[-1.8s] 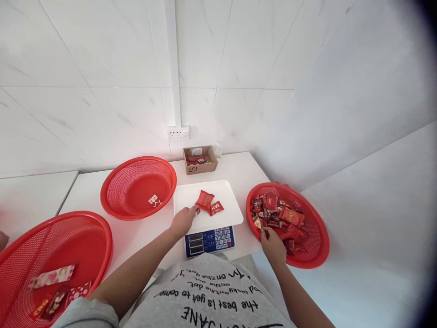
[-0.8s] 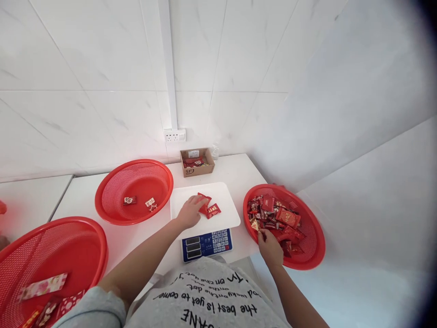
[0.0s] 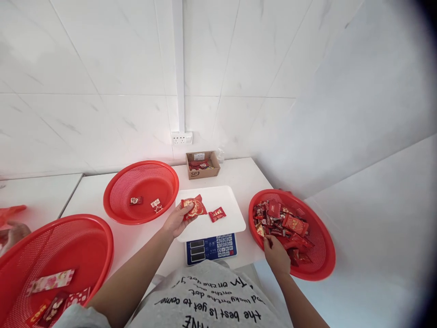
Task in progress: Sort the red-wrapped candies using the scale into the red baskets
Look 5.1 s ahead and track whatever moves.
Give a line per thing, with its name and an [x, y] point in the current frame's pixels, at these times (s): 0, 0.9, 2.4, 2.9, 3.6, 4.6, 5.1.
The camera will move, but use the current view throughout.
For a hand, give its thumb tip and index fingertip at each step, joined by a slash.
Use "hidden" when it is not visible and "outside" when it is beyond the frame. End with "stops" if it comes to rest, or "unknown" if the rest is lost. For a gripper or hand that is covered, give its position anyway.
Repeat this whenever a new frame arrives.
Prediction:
orange-red candy packet with gold print: [193, 208] [183, 209] [155, 196] stops
red candy packet with gold patch and white lettering: [217, 214] [217, 214] [212, 210] [201, 216] [203, 221] [203, 217] [208, 223]
left hand: [193, 203]/[192, 201] [184, 207]/[181, 203] [209, 206]/[214, 209] [205, 219]/[205, 214] [205, 224]/[203, 229] [199, 211]/[204, 216] [204, 214]/[210, 219]

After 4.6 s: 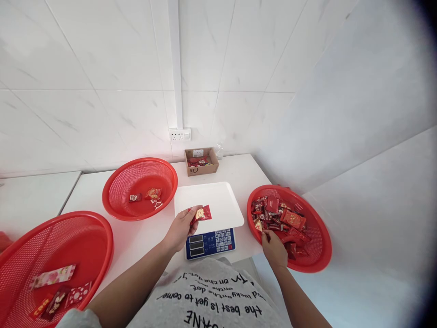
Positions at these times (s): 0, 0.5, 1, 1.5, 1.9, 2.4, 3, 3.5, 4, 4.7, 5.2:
red candy packet with gold patch and white lettering: [201, 213] [207, 218] [170, 192] [146, 207] stops
red candy packet with heart design: hidden hidden hidden hidden [275, 231] [245, 230] [230, 233] [232, 232] [226, 216] [216, 206] [206, 204]
left hand: [197, 206]/[202, 211] [201, 209]/[208, 214] [170, 193]/[174, 193] [187, 213]/[192, 212] [197, 217]/[201, 218] [243, 233]/[243, 236] [233, 231]/[234, 239] [235, 230]/[235, 238] [230, 214]/[227, 216] [219, 206]/[215, 209] [206, 202]/[200, 199]
right hand: [264, 233]/[262, 232] [264, 234]/[263, 232] [264, 233]/[262, 232] [264, 233]/[263, 232] [273, 230]/[271, 230] [252, 220]/[249, 220] [229, 234]/[231, 241] [233, 234]/[233, 240] [250, 213]/[246, 219] [266, 212]/[265, 208] [261, 204]/[261, 203]

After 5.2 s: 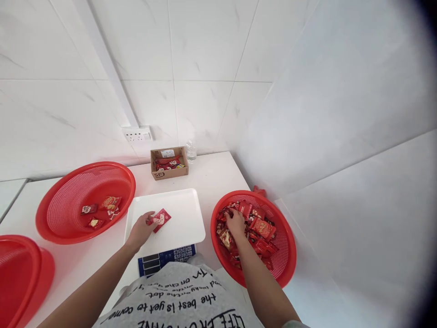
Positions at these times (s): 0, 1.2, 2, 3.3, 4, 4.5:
red candy packet with heart design: [160, 220] [150, 218] stops
dark red rectangular candy: [229, 214] [177, 239] [170, 264] [162, 230] [160, 225] [155, 229]
small red candy with white face design: hidden hidden hidden hidden [233, 226] [202, 241]
left hand: [160, 219]/[157, 213] [179, 239]/[179, 248] [178, 254]/[178, 265] [162, 234]/[163, 225] [160, 230]/[159, 221] [180, 247]/[182, 240]
right hand: [228, 213]/[230, 210] [180, 235]/[181, 239] [176, 248]/[178, 266] [232, 224]/[233, 219] [233, 226]/[235, 215] [203, 235]/[204, 218]

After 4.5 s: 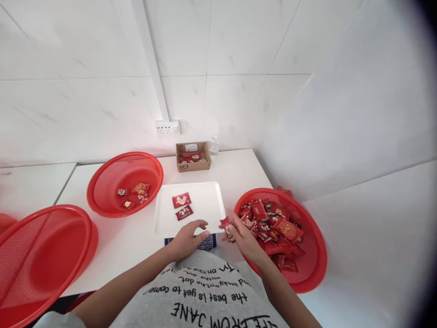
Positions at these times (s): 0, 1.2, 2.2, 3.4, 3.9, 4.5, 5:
small red candy with white face design: [227, 229] [198, 203] [191, 209] stops
left hand: [207, 231]/[207, 226] [186, 235]/[188, 220] [190, 220]/[191, 205] [192, 230]/[192, 215] [196, 230]/[196, 215] stops
right hand: [229, 224]/[228, 209] [205, 222]/[204, 210] [249, 210]/[253, 202] [249, 221]/[246, 217] [256, 231]/[251, 229] [254, 223]/[250, 222] [258, 216]/[262, 207]

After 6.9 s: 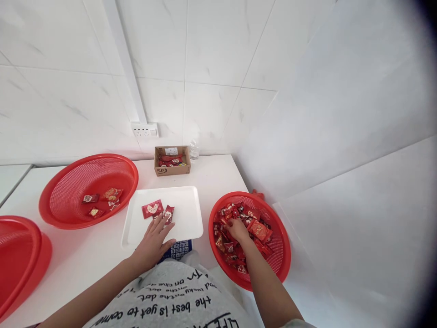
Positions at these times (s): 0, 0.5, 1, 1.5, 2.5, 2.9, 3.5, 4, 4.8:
long bright red candy packet: hidden hidden [223, 214] [234, 221] [176, 219] [173, 215] [167, 206] stops
small red candy with white cartoon print: hidden hidden hidden hidden [183, 228] [182, 224] [170, 218] [178, 221] [186, 239]
small deep red candy: hidden hidden hidden hidden [191, 223] [187, 217] [176, 216] [186, 217] [197, 237]
left hand: [173, 239]/[174, 225] [171, 241]/[172, 227] [174, 238]/[175, 225] [181, 236]/[182, 225] [167, 237]/[171, 219] [168, 246]/[173, 230] [161, 223]/[163, 207] [170, 218]/[173, 203] [165, 225]/[162, 204]

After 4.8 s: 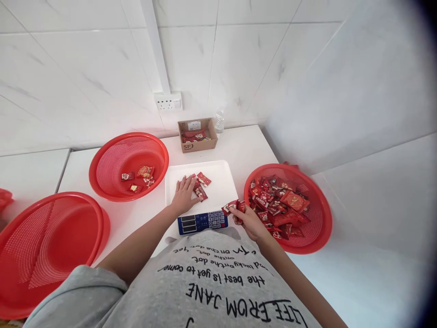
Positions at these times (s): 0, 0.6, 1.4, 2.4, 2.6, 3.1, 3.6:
small red candy with white cartoon print: [229, 209] [217, 212] [213, 219] [187, 198] [188, 197] [194, 199] [196, 198]
small deep red candy: [240, 207] [227, 210] [228, 210] [223, 210] [209, 208] [202, 203] [205, 203]
left hand: [201, 198]/[196, 178] [216, 219]/[216, 222] [217, 220]/[211, 227] [190, 199]/[187, 195] [189, 202]/[184, 189] [191, 203]/[195, 193] [196, 201]/[198, 193]
right hand: [230, 208]/[233, 210] [216, 213]/[218, 213] [218, 211]/[222, 217] [217, 211]/[214, 208] [210, 210]/[201, 199] [207, 206]/[197, 197] [209, 205]/[200, 194]

